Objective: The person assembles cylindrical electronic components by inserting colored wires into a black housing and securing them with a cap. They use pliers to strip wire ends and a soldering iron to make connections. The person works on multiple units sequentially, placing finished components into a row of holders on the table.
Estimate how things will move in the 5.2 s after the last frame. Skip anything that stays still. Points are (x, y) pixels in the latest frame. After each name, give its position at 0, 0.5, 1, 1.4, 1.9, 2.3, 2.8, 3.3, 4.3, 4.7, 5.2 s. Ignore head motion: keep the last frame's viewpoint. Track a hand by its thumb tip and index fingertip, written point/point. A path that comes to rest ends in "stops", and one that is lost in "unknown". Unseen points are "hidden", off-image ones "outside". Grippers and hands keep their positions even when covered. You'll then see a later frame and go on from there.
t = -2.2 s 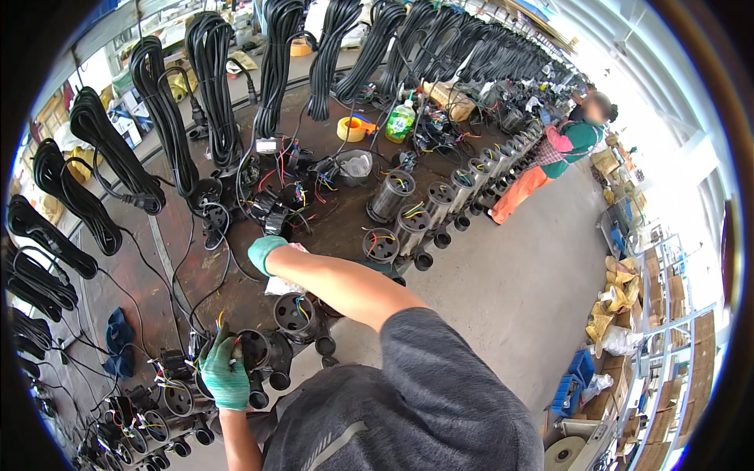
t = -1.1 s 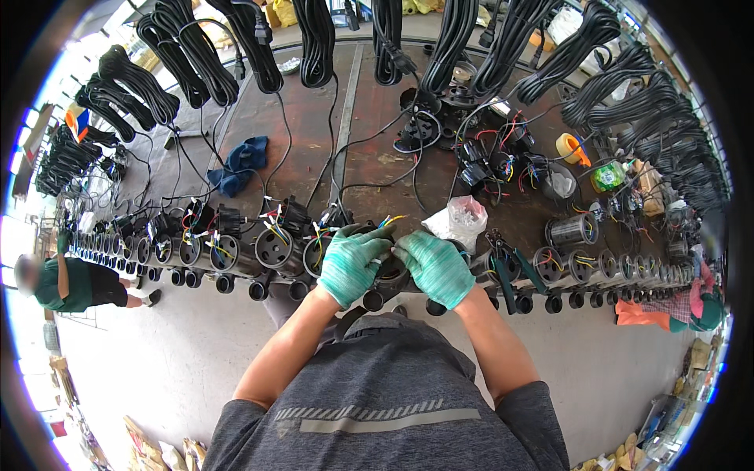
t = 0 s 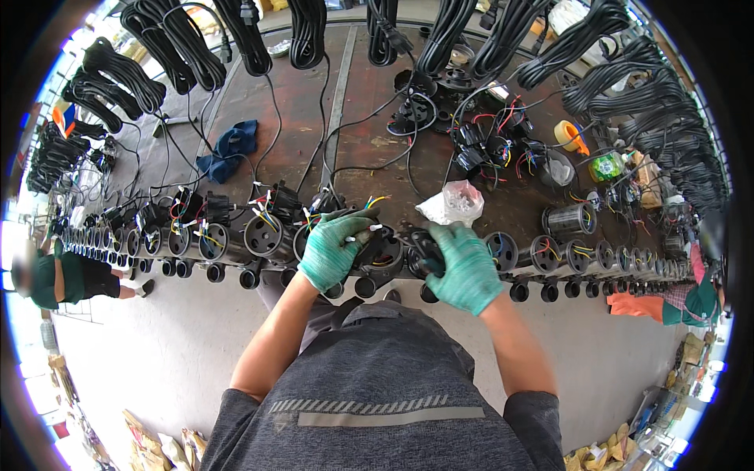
green-handled crimping pliers: (422, 251) (391, 243) (399, 251) (419, 259) (487, 239) (495, 251) stops
black cap with colored wires and cable: (355, 220) (351, 222) (360, 220) (362, 219) (354, 220) (361, 222) (348, 202) (340, 200) (356, 208) (360, 214) (365, 209)
left hand: (370, 234)/(372, 223) (360, 236)/(368, 222) (365, 235)/(373, 223) (373, 244)/(379, 233) (360, 236)/(360, 228) (353, 240)/(361, 226) (349, 215)/(349, 192) (336, 200)/(348, 189) (370, 241)/(382, 230) (379, 249)/(385, 238) (387, 243)/(392, 233)
right hand: (433, 272)/(431, 225) (405, 265)/(401, 222) (401, 279)/(393, 219) (427, 290)/(420, 231) (480, 253)/(494, 222) (388, 218)/(395, 216) (349, 198)/(355, 194) (370, 231)/(382, 228) (404, 263)/(405, 255) (414, 261)/(414, 260) (416, 261)/(410, 257)

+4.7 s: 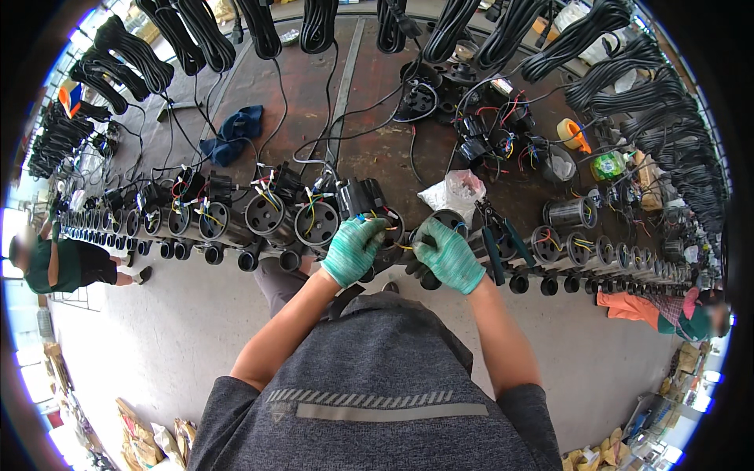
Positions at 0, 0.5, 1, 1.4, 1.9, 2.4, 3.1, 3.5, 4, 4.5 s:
black cap with colored wires and cable: (362, 198) (367, 192) (368, 192) (371, 191) (374, 190) (375, 191) (376, 192) (381, 196) (387, 194) (380, 195)
left hand: (380, 233)/(386, 223) (388, 228)/(394, 218) (391, 224)/(396, 215) (393, 231)/(398, 220) (385, 230)/(395, 221) (388, 230)/(396, 222) (380, 232)/(392, 221) (399, 242)/(398, 225) (397, 237)/(407, 218) (397, 240)/(401, 229)
right hand: (415, 246)/(415, 245) (418, 245)/(411, 241) (409, 223)/(406, 213) (405, 225)/(408, 222) (405, 232)/(404, 220) (410, 229)/(404, 231) (403, 229)/(400, 235) (446, 186)/(444, 187) (482, 200)/(483, 198) (468, 174)/(468, 168)

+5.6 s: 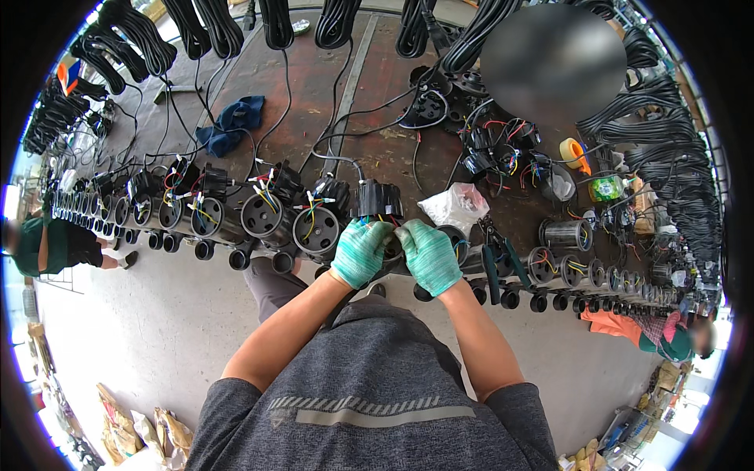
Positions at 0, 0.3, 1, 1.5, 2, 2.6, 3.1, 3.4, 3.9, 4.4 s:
green-handled crimping pliers: (498, 256) (498, 256) (420, 250) (406, 245) (403, 243) (495, 242) (502, 258) stops
left hand: (386, 238)/(390, 229) (383, 234)/(386, 227) (382, 230)/(385, 226) (378, 232)/(382, 225) (379, 235)/(386, 226) (384, 242)/(392, 228) (393, 256)/(394, 240) (391, 258)/(398, 245) (390, 250)/(394, 235) (387, 252)/(392, 237)
right hand: (397, 231)/(402, 232) (426, 236)/(439, 223) (433, 276)/(436, 228) (414, 273)/(418, 224) (414, 269)/(415, 226) (488, 266)/(506, 226) (403, 226)/(398, 170) (395, 221)/(390, 184) (408, 214)/(408, 192) (415, 217)/(417, 220)

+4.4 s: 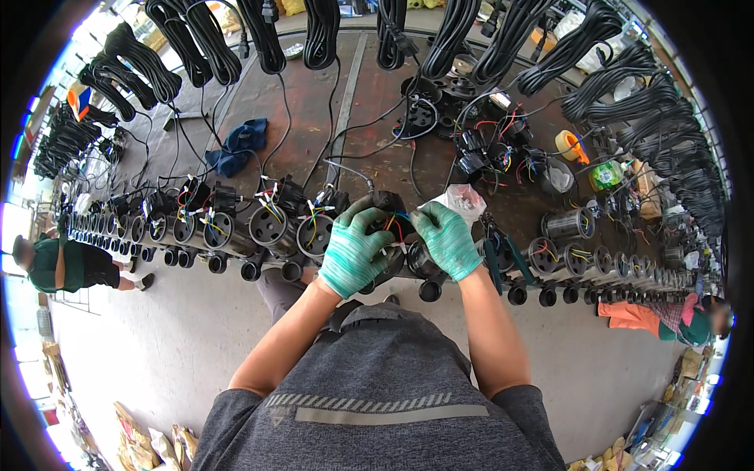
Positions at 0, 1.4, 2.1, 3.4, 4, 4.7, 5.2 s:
black cap with colored wires and cable: (385, 210) (371, 208) (373, 199) (383, 212) (388, 217) stops
small white wire connector: hidden (396, 222) (404, 215) hidden (416, 239) stops
left hand: (387, 253)/(391, 238) (362, 200)/(363, 186) (376, 230)/(380, 219) (387, 251)/(395, 236) (386, 252)/(393, 246) stops
right hand: (412, 218)/(415, 221) (362, 257)/(373, 250) (412, 261)/(414, 255) (403, 247)/(404, 236) (407, 258)/(407, 256) (419, 254)/(415, 241) (409, 256)/(399, 260)

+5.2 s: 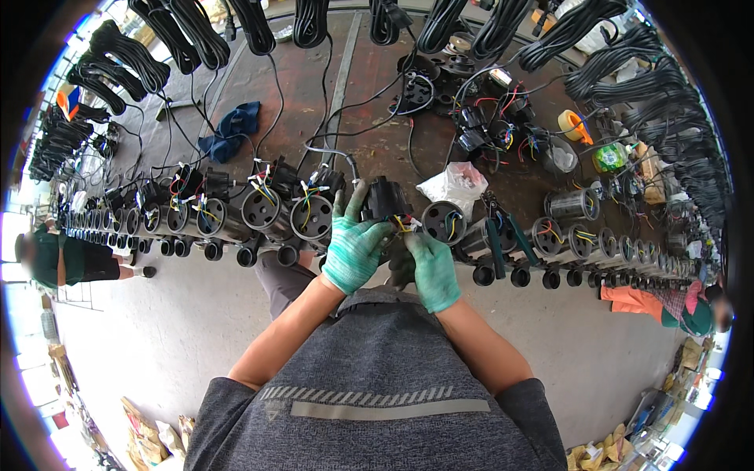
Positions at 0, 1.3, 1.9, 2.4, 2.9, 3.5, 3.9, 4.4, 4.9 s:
green-handled crimping pliers: (501, 233) (501, 233) (501, 233) (501, 233) (501, 233) (501, 233) (494, 231) (403, 259) (394, 255)
black cap with colored wires and cable: (384, 200) (389, 216) (384, 205) stops
small white wire connector: hidden hidden hidden (414, 236) (406, 237) (393, 238) (389, 236) hidden hidden
right hand: (407, 236)/(397, 241) (468, 198)/(468, 194) (461, 161)/(457, 158) (418, 246)/(413, 238) (404, 243)/(405, 233) (394, 244)/(404, 232) (487, 259)/(513, 211) (408, 287)/(418, 244) (395, 275)/(404, 241)

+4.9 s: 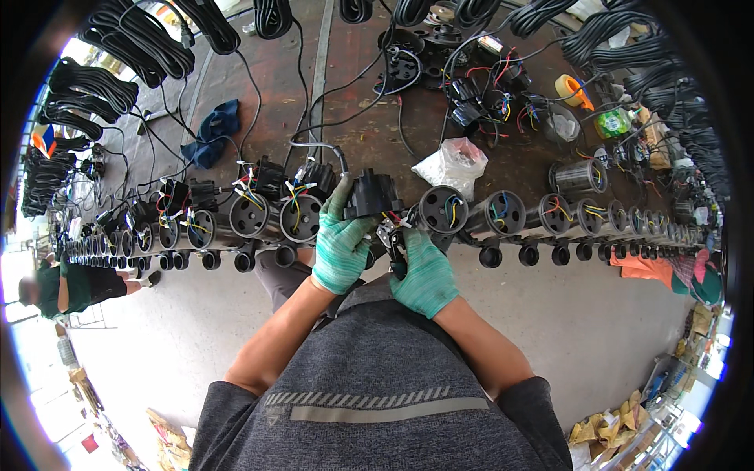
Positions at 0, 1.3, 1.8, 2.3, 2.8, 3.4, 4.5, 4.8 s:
green-handled crimping pliers: (394, 247) (507, 216) stops
black cap with colored wires and cable: (373, 194) (374, 175) (380, 166) (375, 163) (377, 166) (367, 170) (376, 175) (377, 178)
left hand: (363, 226)/(374, 220) (350, 205)/(373, 189) (351, 200)/(367, 176) (368, 214)/(375, 196) (365, 217)/(367, 202) (355, 200)/(366, 185) (364, 211)/(376, 199) (371, 216)/(381, 205)
right hand: (398, 266)/(404, 231) (383, 224)/(379, 205) (387, 203)/(392, 190) (387, 181)/(388, 174) (392, 189)/(387, 183) (373, 202)/(379, 197) (408, 240)/(412, 234) (408, 248)/(401, 241)

